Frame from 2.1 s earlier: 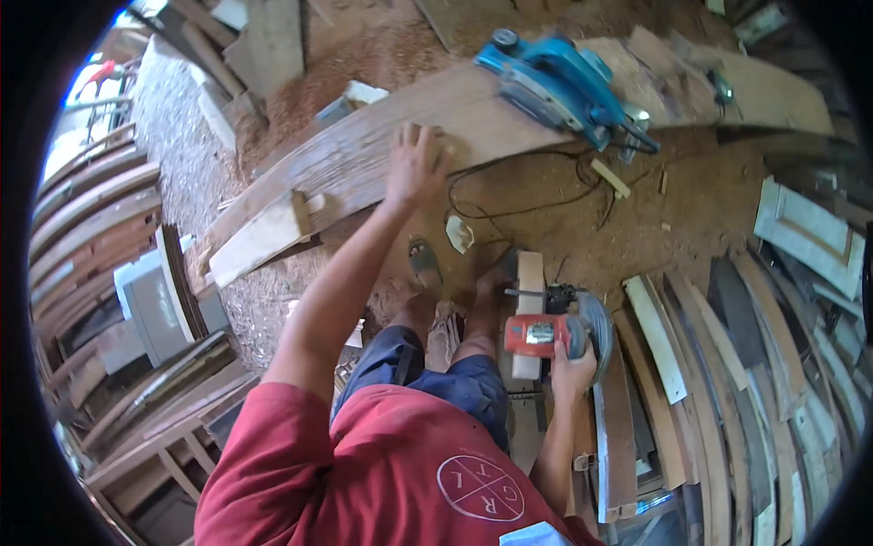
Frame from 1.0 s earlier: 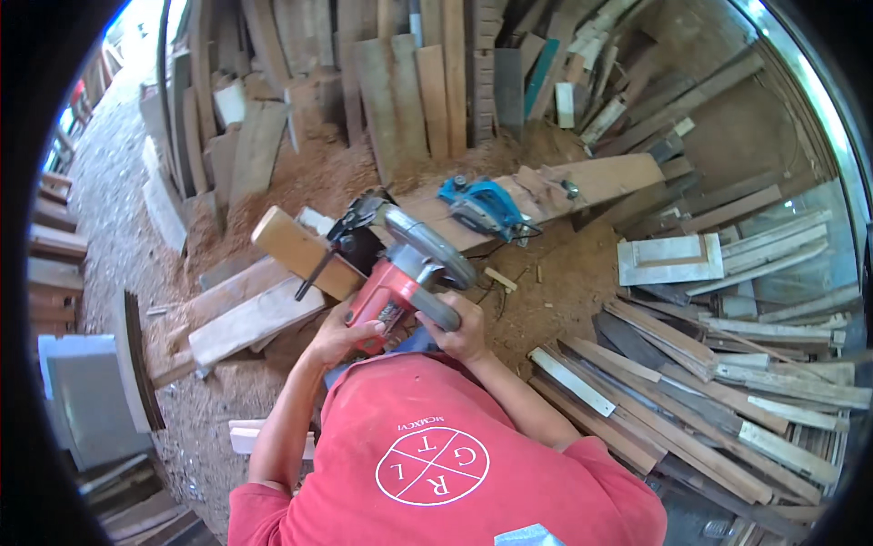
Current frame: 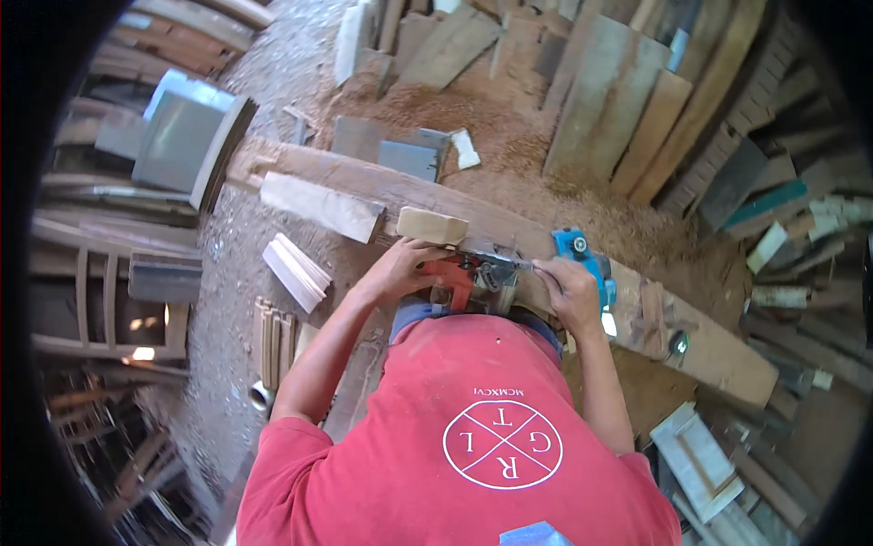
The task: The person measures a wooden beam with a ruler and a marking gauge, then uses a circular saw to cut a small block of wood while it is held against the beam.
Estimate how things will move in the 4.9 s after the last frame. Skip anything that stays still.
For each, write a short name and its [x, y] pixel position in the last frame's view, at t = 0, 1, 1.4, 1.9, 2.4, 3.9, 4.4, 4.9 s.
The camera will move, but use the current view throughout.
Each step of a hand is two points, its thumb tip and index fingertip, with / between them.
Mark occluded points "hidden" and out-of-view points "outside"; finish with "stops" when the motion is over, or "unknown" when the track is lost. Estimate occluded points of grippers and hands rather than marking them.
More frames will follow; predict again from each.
steel ruler square with dark handle: [608, 324] [608, 324] [608, 324] [608, 324] [608, 324] [599, 319] [620, 367] [622, 345]
left hand: [439, 286]/[451, 256] [470, 261]/[478, 264] [474, 260]/[469, 262] [461, 255]/[475, 284] [405, 267]/[406, 250] [402, 265]/[408, 248] [409, 258]/[415, 243] [419, 259]/[422, 243]
right hand: [538, 276]/[537, 266] [543, 274]/[540, 270] [544, 274]/[540, 268] [542, 278]/[539, 269] [531, 289]/[530, 283] [599, 328]/[606, 329] [608, 398]/[615, 401] [595, 287]/[596, 294]

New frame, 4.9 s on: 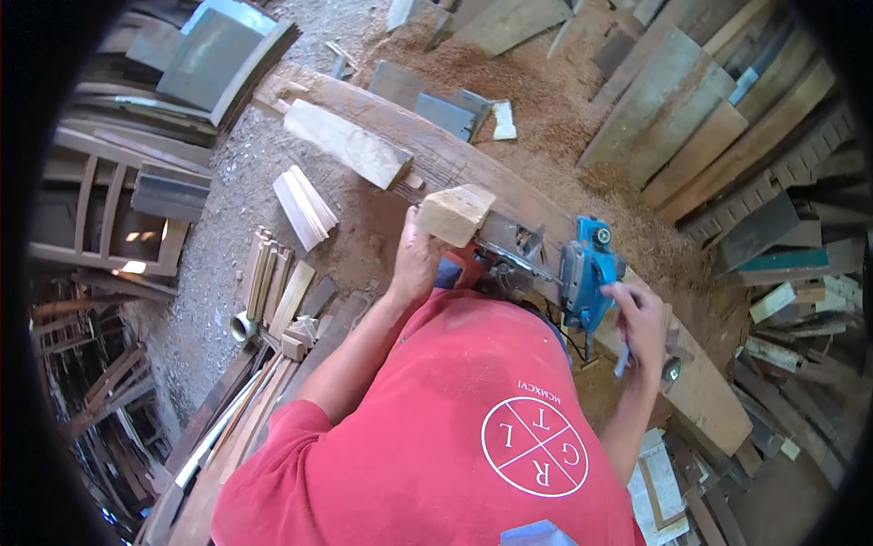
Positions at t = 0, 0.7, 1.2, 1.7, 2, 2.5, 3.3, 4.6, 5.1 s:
red circular saw with wooden guide fence: [491, 254] [478, 249] [458, 237] [463, 236] [463, 235] [462, 234] [458, 234] [495, 253] [489, 257]
steel ruler square with dark handle: [623, 358] [395, 130] [366, 132] [367, 143] [368, 144] [367, 144] [366, 146] [568, 234] [566, 233]
left hand: [435, 218]/[441, 203] [466, 227]/[465, 226] [470, 228]/[472, 221] [477, 229]/[477, 222] [477, 228]/[477, 222] [474, 227]/[478, 223] [473, 225]/[476, 221] [467, 258]/[466, 246] [452, 243]/[457, 231]
right hand: [609, 291]/[608, 298] [439, 129]/[461, 115] [386, 108]/[411, 92] [387, 122]/[414, 102] [387, 124]/[415, 104] [387, 124]/[415, 106] [386, 127]/[414, 106] [552, 275]/[553, 279] [554, 275]/[554, 271]

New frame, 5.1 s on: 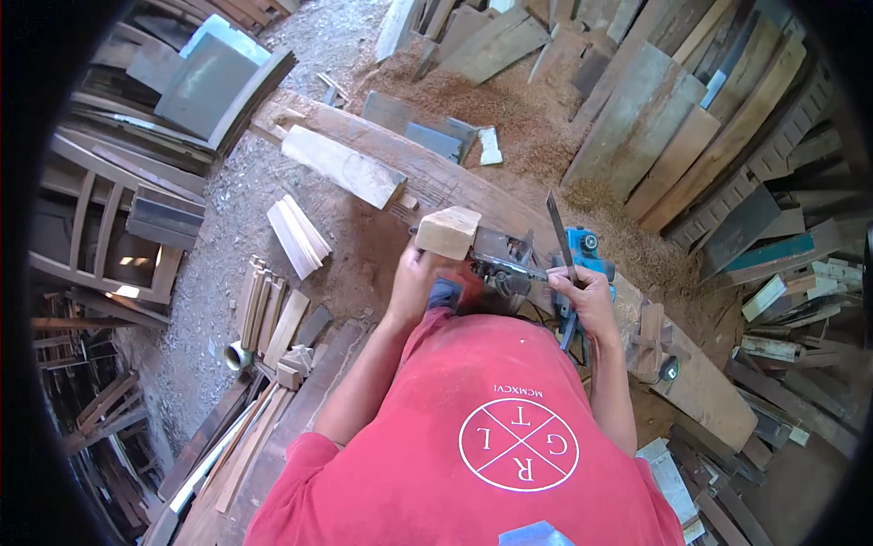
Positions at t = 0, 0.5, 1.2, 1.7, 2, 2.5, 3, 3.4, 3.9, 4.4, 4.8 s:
red circular saw with wooden guide fence: [488, 266] [492, 265] [484, 266] [488, 265] [488, 267] [491, 266] [491, 265] [477, 284] stops
steel ruler square with dark handle: [561, 236] [559, 235] [562, 249] [540, 249] [532, 245] [531, 246] [526, 249] [520, 255] stops
left hand: [453, 254]/[457, 244] [439, 243]/[440, 223] [425, 244]/[436, 227] [450, 246]/[453, 234] [452, 256]/[450, 236] [456, 259]/[453, 238] [445, 277]/[445, 266] [427, 296]/[416, 278] [417, 300]/[405, 280] [409, 299]/[401, 285] [417, 305]/[414, 287]
right hand: [551, 279]/[551, 276] [553, 281]/[553, 277] [568, 285]/[576, 278] [565, 258]/[584, 266] [557, 257]/[575, 263] [558, 257]/[573, 259] [559, 257]/[573, 260] [560, 260]/[574, 265] stops

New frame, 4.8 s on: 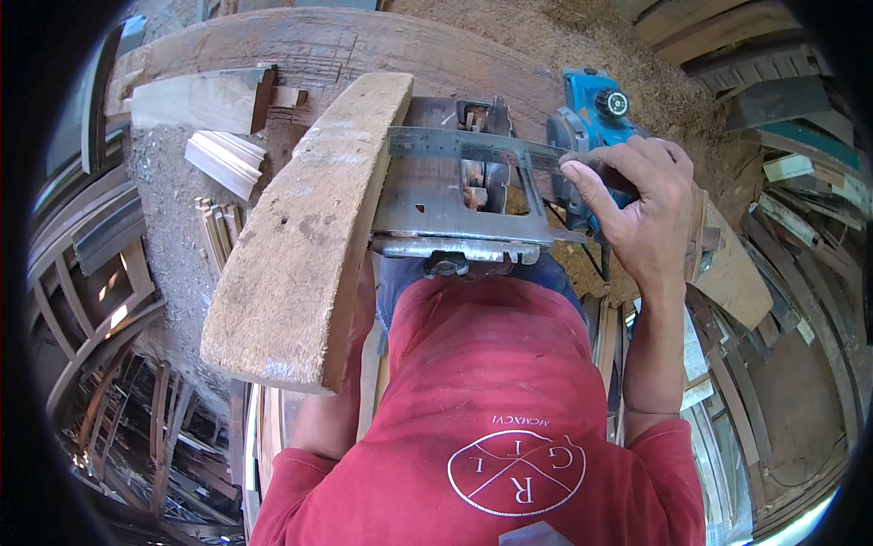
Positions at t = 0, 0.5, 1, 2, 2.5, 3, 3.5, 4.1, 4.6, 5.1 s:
red circular saw with wooden guide fence: [430, 191] [434, 189] [440, 182] [427, 171] [423, 158] [427, 187] [417, 187] [420, 198] [428, 170] [429, 162]
steel ruler square with dark handle: [491, 147] [493, 146] [493, 142] [684, 120] [669, 131] [672, 165] stops
left hand: [350, 247]/[337, 221] [346, 242]/[344, 218] [349, 237]/[346, 218] [356, 222]/[357, 211] [359, 187]/[357, 165] [399, 198]/[412, 189] [435, 204]/[409, 178] [430, 207]/[416, 176] [413, 169]/[439, 182] [409, 158]/[432, 143]
right hand: [571, 170]/[597, 172] [573, 170]/[596, 166] [572, 167]/[597, 163] [676, 191]/[679, 186] [664, 184]/[663, 184] [540, 223]/[536, 196] [548, 210]/[541, 188] [551, 202]/[545, 178] [543, 195]/[538, 168] [532, 190]/[529, 166]

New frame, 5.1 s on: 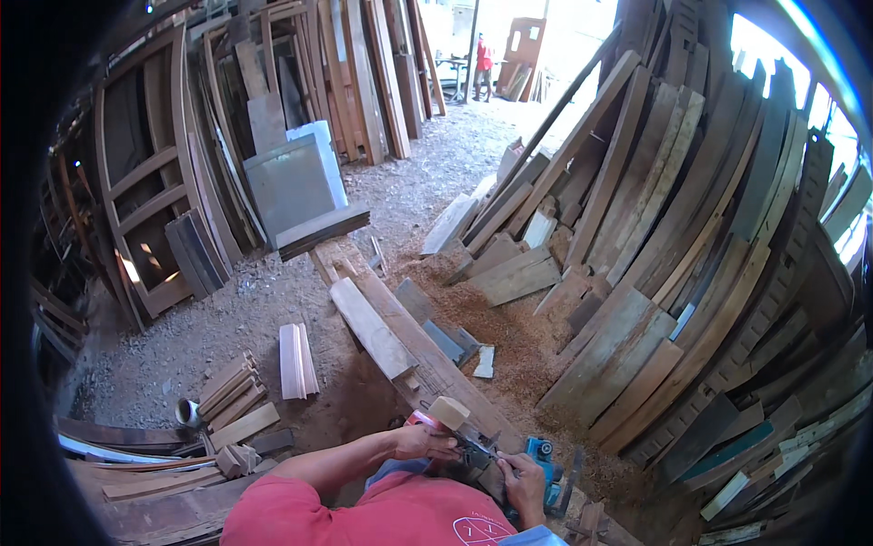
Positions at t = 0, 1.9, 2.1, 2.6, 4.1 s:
red circular saw with wooden guide fence: [461, 444] [373, 359] [378, 357] [385, 369] [409, 393]
left hand: [452, 440]/[459, 445] [349, 425]/[371, 424] [381, 447]/[402, 427] [371, 473]/[387, 455] [379, 395]/[367, 392]
right hand: [500, 462]/[502, 454] [382, 358]/[387, 358] [387, 356]/[397, 349] [394, 372]/[405, 361] [396, 381]/[413, 379]

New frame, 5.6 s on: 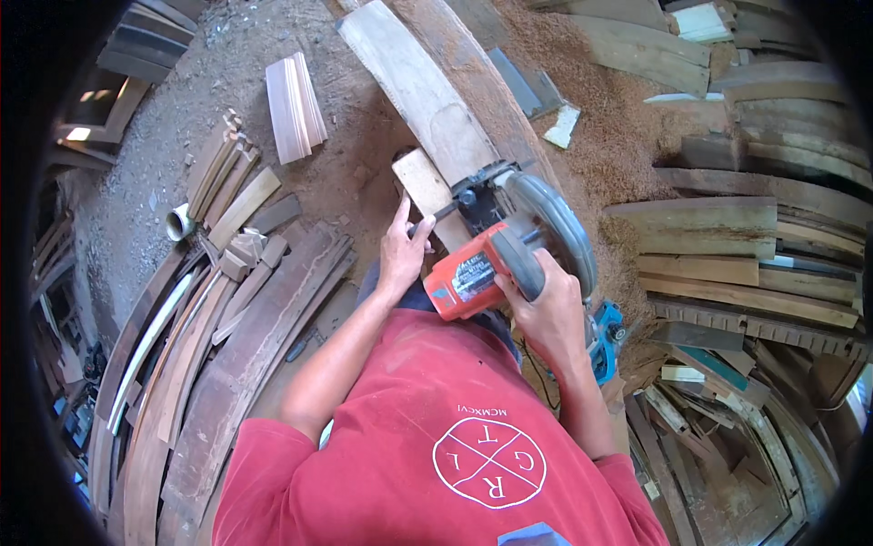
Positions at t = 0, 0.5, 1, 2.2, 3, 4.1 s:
red circular saw with wooden guide fence: [494, 251] [509, 291] [498, 250] [475, 213] [467, 195] [453, 169]
left hand: [433, 220]/[404, 196] [445, 253]/[413, 219] [434, 215]/[405, 188] [415, 181]/[388, 156] [406, 167]/[381, 148] [394, 148]/[369, 130]
right hand: [503, 280]/[521, 262] [512, 321]/[534, 300] [502, 275]/[522, 264] [491, 239]/[497, 220] [481, 220]/[487, 199] [467, 186]/[469, 170]

